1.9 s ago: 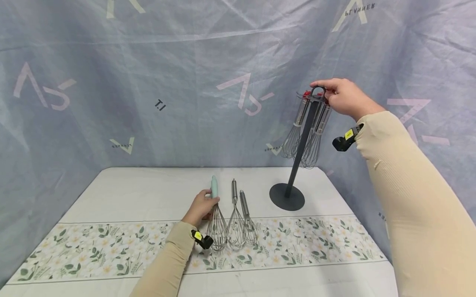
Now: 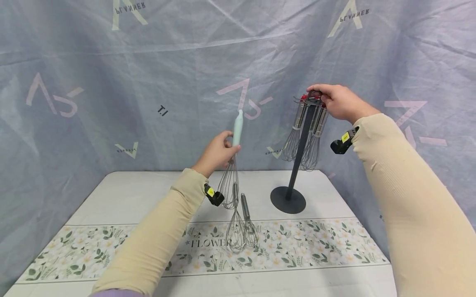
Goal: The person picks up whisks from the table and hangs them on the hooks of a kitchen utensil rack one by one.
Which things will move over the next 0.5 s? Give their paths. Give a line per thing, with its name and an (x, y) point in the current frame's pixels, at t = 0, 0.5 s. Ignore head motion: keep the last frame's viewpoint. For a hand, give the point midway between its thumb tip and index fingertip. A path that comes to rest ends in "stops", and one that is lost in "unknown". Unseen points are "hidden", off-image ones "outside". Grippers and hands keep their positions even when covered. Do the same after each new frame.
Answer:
whisk with mint-green handle: (234, 156) (249, 145)
left hand: (239, 140) (256, 130)

